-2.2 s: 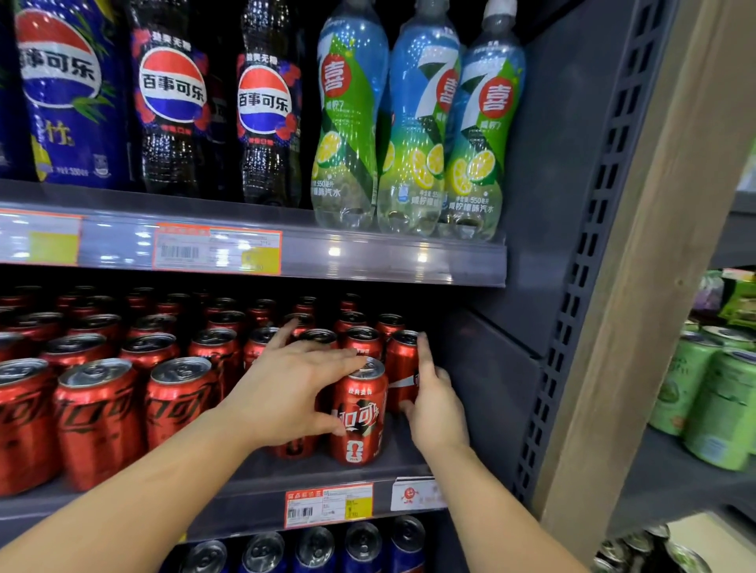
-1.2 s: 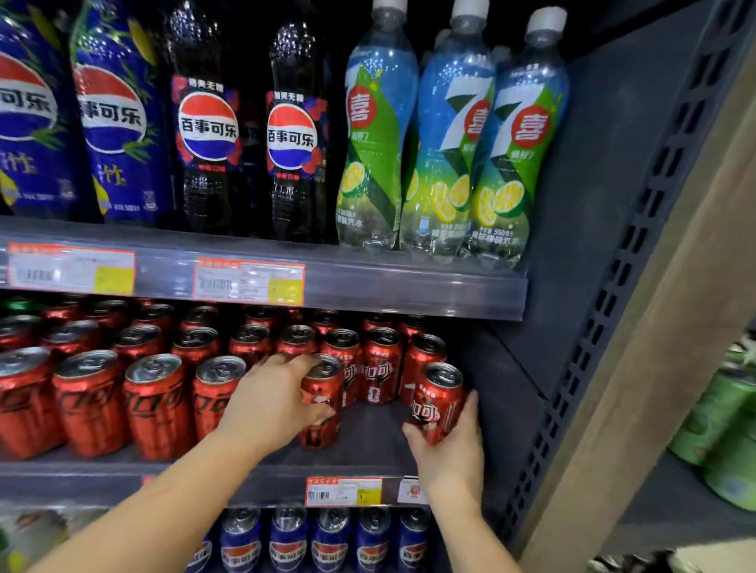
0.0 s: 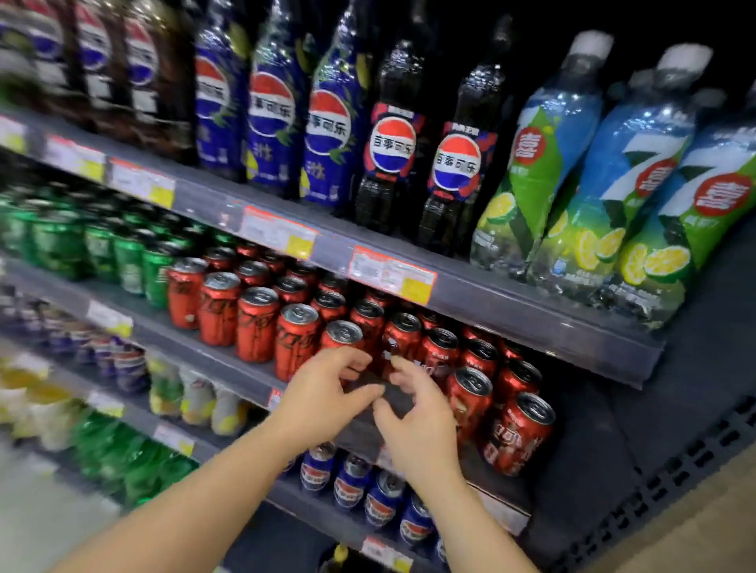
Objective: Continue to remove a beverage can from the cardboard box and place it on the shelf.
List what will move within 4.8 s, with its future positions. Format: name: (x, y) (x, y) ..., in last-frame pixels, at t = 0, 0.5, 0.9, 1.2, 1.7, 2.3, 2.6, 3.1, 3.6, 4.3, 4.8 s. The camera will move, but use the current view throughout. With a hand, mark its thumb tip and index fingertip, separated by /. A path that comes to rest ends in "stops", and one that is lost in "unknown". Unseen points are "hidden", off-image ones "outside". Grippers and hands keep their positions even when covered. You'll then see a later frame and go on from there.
left hand: (381, 391)/(374, 360) outside outside outside outside outside outside outside outside outside outside
right hand: (374, 399)/(384, 359) outside outside outside outside outside outside outside outside outside outside

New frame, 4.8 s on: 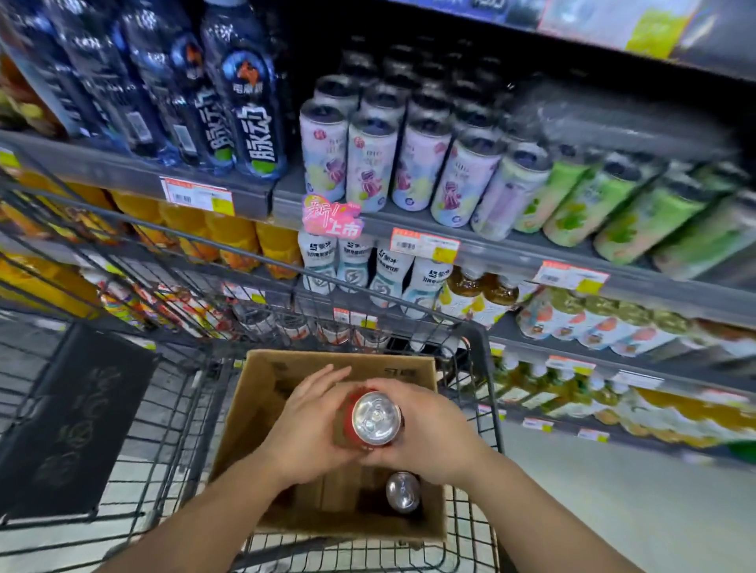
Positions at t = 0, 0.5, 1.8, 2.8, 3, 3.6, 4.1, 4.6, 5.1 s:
red Coca-Cola can: (372, 419) (413, 416) (410, 420) hidden hidden hidden outside outside outside
red Coca-Cola can: (395, 415) (395, 415) (364, 415) hidden hidden hidden outside outside outside
left hand: (372, 455)/(366, 373) (362, 440)/(356, 378) (370, 442)/(369, 386) unknown
right hand: (360, 460)/(360, 376) (404, 449)/(408, 376) (400, 456)/(410, 376) unknown

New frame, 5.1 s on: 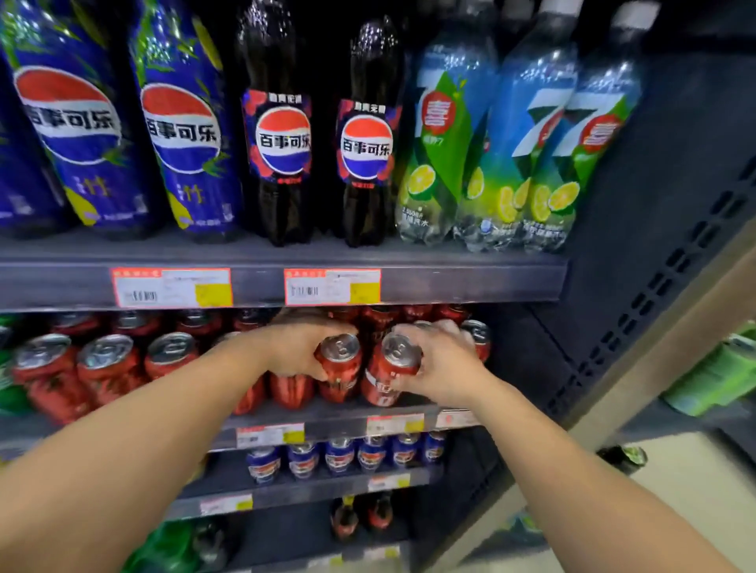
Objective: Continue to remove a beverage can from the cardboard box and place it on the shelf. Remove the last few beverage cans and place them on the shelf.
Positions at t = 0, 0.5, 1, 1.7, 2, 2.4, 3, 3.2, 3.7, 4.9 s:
red Coca-Cola can: (391, 369) (384, 368) (382, 362) (385, 344) hidden hidden hidden hidden hidden hidden
left hand: (327, 376)/(351, 325) (354, 369)/(341, 302) (339, 368)/(338, 315) (245, 411)/(212, 336) outside unknown
right hand: (387, 378)/(391, 328) (380, 372)/(387, 311) (373, 371)/(384, 313) (322, 388)/(324, 345) outside unknown

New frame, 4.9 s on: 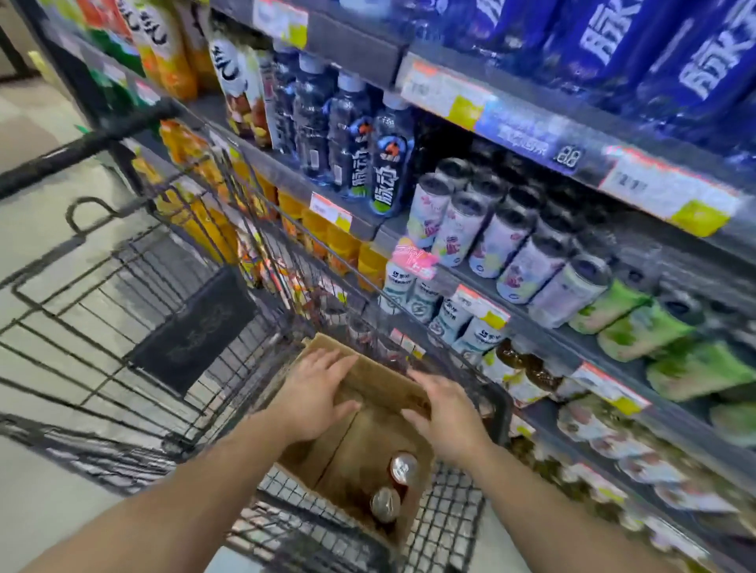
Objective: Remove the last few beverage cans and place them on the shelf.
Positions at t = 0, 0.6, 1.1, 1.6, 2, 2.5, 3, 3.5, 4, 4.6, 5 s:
red Coca-Cola can: (403, 470) (403, 470) (402, 474) (365, 382) (417, 355) (416, 383) (408, 383) (436, 366) hidden hidden hidden
red Coca-Cola can: (385, 506) (385, 506) (385, 506) (385, 506) (385, 506) (384, 503) (364, 452) (350, 347) hidden hidden hidden
left hand: (364, 398)/(357, 346) (386, 465)/(407, 429) (395, 484)/(419, 455) (356, 409)/(377, 364) (380, 381)/(395, 329) (371, 487)/(394, 469) (350, 476)/(381, 437) (340, 402)/(366, 333) unknown
right hand: (401, 406)/(409, 366) (422, 427)/(430, 391) (420, 441)/(429, 404) (389, 429)/(405, 369) (393, 387)/(414, 340) (393, 413)/(416, 369) (385, 411)/(410, 366) (397, 399)/(438, 346) unknown

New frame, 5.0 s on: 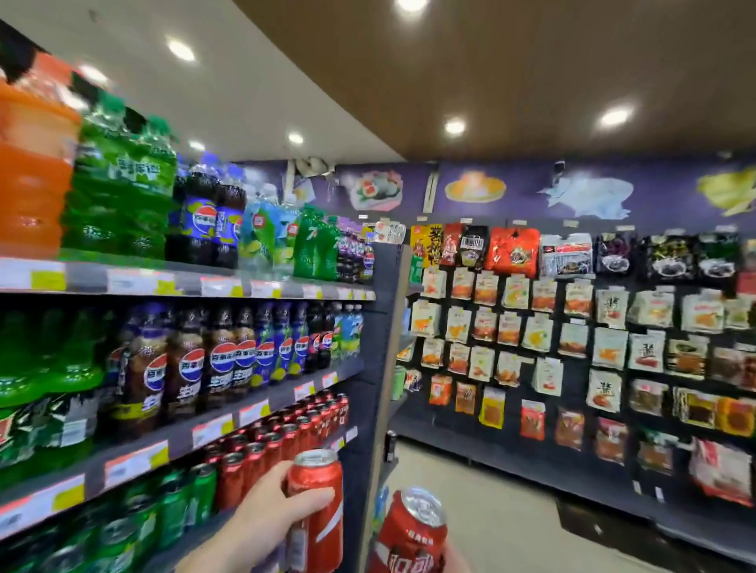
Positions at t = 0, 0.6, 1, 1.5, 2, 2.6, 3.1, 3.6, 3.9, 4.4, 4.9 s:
red Coca-Cola can: (409, 539) (423, 421) (383, 416) (366, 402) (356, 403) stops
red Coca-Cola can: outside (373, 431) (354, 423) (354, 408) (353, 405) (349, 409) (348, 409) (344, 410) (351, 408) (344, 411) (345, 412)
right hand: outside/(359, 570) (416, 439)/(413, 415) (382, 430)/(377, 417) (365, 418)/(363, 405) (353, 417)/(350, 406) (350, 420)/(348, 407) (347, 416)/(344, 402) (342, 420)/(340, 406) (346, 420)/(345, 402) (353, 414)/(352, 392) (348, 406)/(338, 395)

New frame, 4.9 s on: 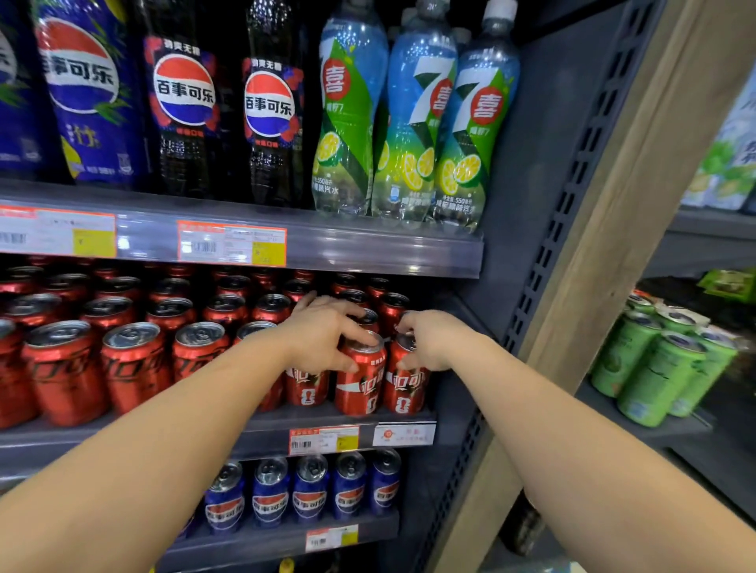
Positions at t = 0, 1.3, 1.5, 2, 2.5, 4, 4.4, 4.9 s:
red Coca-Cola can: (307, 380) (307, 380) (307, 380) (308, 363) (321, 365) (316, 368) stops
red Coca-Cola can: (259, 360) (259, 360) (259, 360) (259, 368) (261, 365) (263, 377) stops
left hand: (365, 365)/(380, 333) (371, 358)/(356, 336) (369, 358)/(358, 331) (280, 357)/(268, 313) (278, 357)/(271, 315) (326, 358)/(321, 320) (342, 361)/(328, 304) (300, 298)/(299, 286)
right hand: (400, 366)/(401, 326) (420, 364)/(397, 319) (427, 362)/(397, 321) (305, 352)/(315, 313) (314, 358)/(315, 323) (366, 353)/(370, 334) (382, 340)/(385, 309) (369, 308)/(372, 292)

